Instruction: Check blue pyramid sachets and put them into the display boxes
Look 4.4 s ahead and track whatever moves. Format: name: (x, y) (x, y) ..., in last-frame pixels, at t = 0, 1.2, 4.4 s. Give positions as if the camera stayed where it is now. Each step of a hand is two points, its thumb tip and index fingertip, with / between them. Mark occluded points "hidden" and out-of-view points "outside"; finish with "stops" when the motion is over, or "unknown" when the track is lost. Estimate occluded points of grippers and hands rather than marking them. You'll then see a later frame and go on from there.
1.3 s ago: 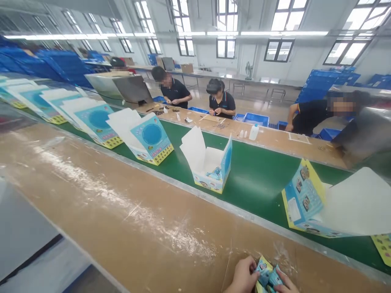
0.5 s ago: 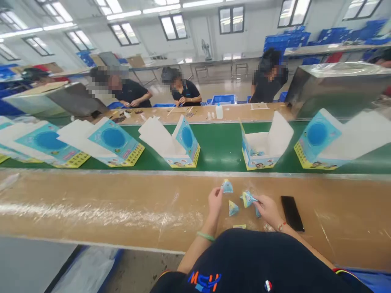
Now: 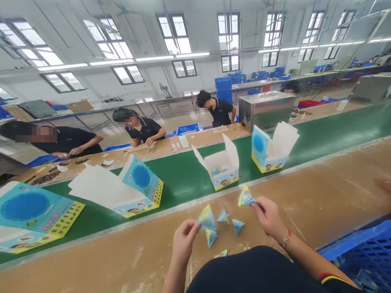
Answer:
blue and yellow pyramid sachet: (207, 218) (221, 216) hidden
blue and yellow pyramid sachet: (246, 197) (259, 193) (262, 184)
left hand: (200, 225)/(198, 231) (213, 219)/(211, 227) unknown
right hand: (258, 203)/(255, 207) (273, 199)/(269, 197) (270, 183)/(273, 191)

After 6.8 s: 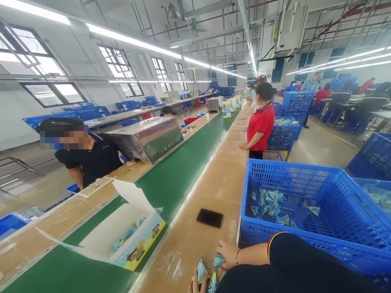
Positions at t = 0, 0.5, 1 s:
blue and yellow pyramid sachet: (219, 260) (213, 264) (208, 269)

